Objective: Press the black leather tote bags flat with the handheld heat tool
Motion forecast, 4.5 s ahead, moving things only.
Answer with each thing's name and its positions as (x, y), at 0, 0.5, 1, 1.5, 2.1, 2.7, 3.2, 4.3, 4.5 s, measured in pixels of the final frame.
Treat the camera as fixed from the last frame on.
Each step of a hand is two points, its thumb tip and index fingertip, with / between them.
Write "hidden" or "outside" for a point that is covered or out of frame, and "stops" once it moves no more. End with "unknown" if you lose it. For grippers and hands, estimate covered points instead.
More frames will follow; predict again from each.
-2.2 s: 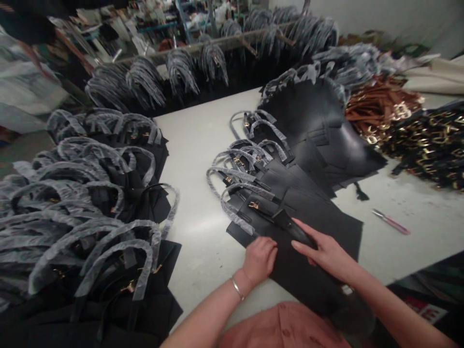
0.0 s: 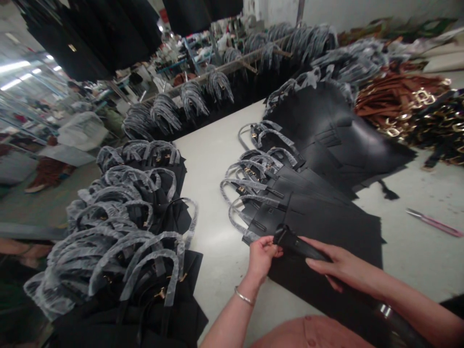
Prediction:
black handheld heat tool with hose: (303, 248) (310, 242) (311, 251) (313, 247) (307, 252) (306, 241) (309, 243) (317, 259) (318, 259)
black leather tote bag panel: (319, 259) (321, 258) (319, 258) (318, 259) (319, 258) (318, 255) (319, 255) (313, 240) (315, 241)
left hand: (285, 246)/(282, 242) (290, 243)/(286, 240) (291, 246)/(291, 242) (274, 243)/(276, 235) (269, 238)/(272, 241) (281, 243)/(285, 242) (283, 243)/(285, 240) (290, 249)/(288, 243) (287, 247)/(289, 247)
right hand: (309, 260)/(300, 239) (312, 255)/(306, 233) (313, 259)/(305, 237) (317, 262)/(310, 238) (313, 268)/(304, 241) (306, 252)/(299, 230) (308, 253)/(302, 233) (321, 272)/(307, 244) (324, 275)/(309, 246)

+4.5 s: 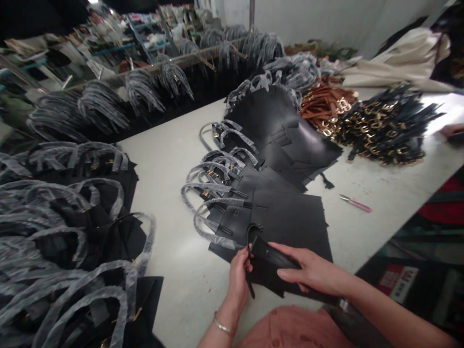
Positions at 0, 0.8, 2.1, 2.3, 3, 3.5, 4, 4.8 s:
black handheld heat tool with hose: (276, 258) (343, 227) (310, 229) (304, 230) (292, 210) (285, 206) (290, 195) (297, 199)
black leather tote bag panel: (274, 238) (278, 246) (194, 268) (183, 270) (179, 270) stops
left hand: (250, 250)/(253, 248) (267, 238)/(268, 223) (177, 242)/(177, 221) (187, 221)/(185, 209) (260, 232)/(248, 212) (264, 235)/(252, 214) (264, 234)/(253, 213) (269, 227)/(262, 206)
right hand: (281, 274)/(268, 245) (329, 208)/(330, 211) (302, 236)/(302, 220) (297, 237)/(298, 221) (286, 212)/(286, 203) (276, 201)/(276, 196) (282, 187)/(282, 184) (291, 201)/(290, 191)

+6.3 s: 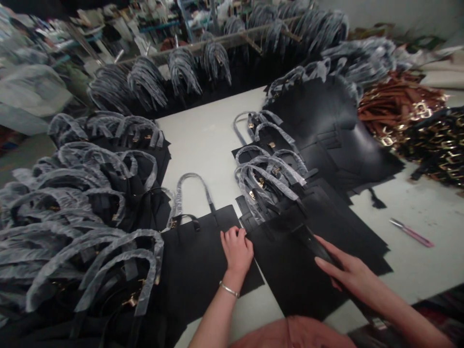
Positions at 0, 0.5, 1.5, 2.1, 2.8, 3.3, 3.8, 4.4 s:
black handheld heat tool with hose: (319, 250) (302, 233) (273, 271) (267, 259) (271, 259) (270, 258) (289, 249) (303, 257)
left hand: (245, 240)/(247, 233) (260, 240)/(254, 233) (259, 264)/(253, 248) (263, 260)/(260, 255) (262, 258)/(260, 251) (263, 258)/(260, 251) (251, 246)/(248, 240) (256, 204)/(259, 200)
right hand: (316, 257)/(313, 237) (299, 236)/(298, 222) (279, 285)/(269, 259) (268, 267)/(264, 245) (272, 266)/(269, 245) (272, 265)/(267, 245) (291, 263)/(284, 236) (304, 270)/(304, 244)

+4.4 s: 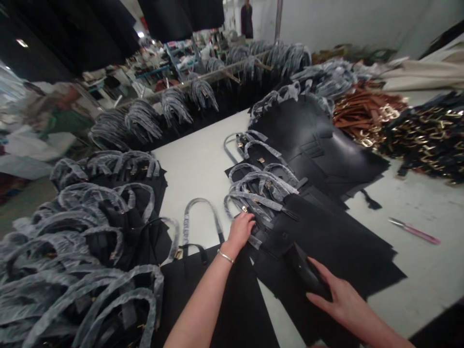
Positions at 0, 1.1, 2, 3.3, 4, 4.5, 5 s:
black handheld heat tool with hose: (310, 275) (304, 269) (311, 274) (305, 261) (305, 276) (302, 275) (383, 281)
black leather tote bag panel: (315, 263) (320, 255) (324, 267) (328, 265) (330, 267) (322, 264) (310, 274)
left hand: (254, 222)/(256, 218) (262, 223)/(260, 223) (267, 254)/(265, 261) (278, 271)/(282, 263) (295, 281)/(284, 264) (286, 277)/(274, 258) (292, 253)/(287, 233)
right hand: (313, 290)/(309, 259) (309, 285)/(306, 258) (316, 289)/(311, 259) (303, 277)/(296, 252) (311, 293)/(303, 267) (309, 295)/(297, 268) (376, 285)/(372, 267)

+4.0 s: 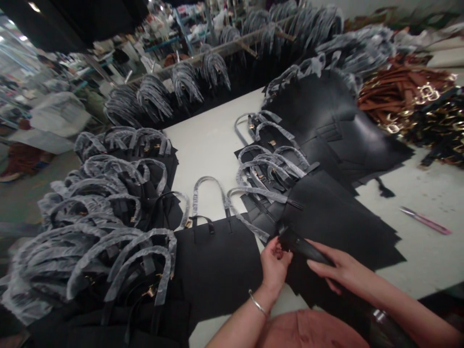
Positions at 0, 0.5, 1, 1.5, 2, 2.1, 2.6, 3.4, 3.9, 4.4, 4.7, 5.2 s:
black handheld heat tool with hose: (304, 248) (301, 247) (380, 259) (407, 265) (396, 259) (390, 255) (435, 270) (432, 285) (424, 286) (425, 282) (413, 267) (408, 256)
left hand: (294, 252)/(286, 239) (286, 249)/(276, 234) (294, 229)/(292, 212) (297, 248)/(309, 232) (294, 249)/(307, 234) (294, 249)/(306, 234) (338, 239)/(342, 239) (372, 231)/(369, 236) (373, 243)/(374, 246) (369, 228)/(376, 231) (351, 233)/(359, 226) (352, 235)/(359, 228)
right hand: (309, 261)/(303, 242) (307, 262)/(297, 242) (372, 261)/(371, 247) (399, 266)/(393, 254) (390, 261)/(378, 251) (385, 258)/(376, 247) (435, 278)/(429, 264) (431, 291)/(426, 276) (423, 292)/(421, 277) (427, 289)/(418, 272) (413, 271)/(396, 266) (406, 258)/(396, 251)

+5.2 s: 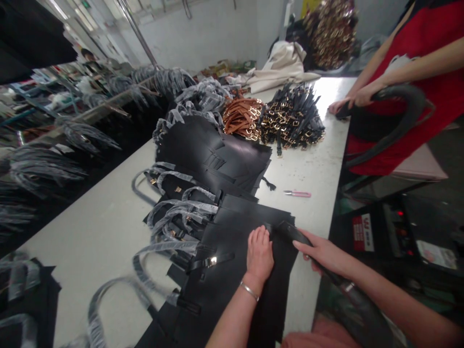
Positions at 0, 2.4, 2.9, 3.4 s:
black handheld heat tool with hose: (299, 238) hidden hidden (269, 253)
left hand: (269, 242)/(270, 231) (203, 254)/(195, 248) (165, 287)/(157, 285) (213, 251)/(214, 243)

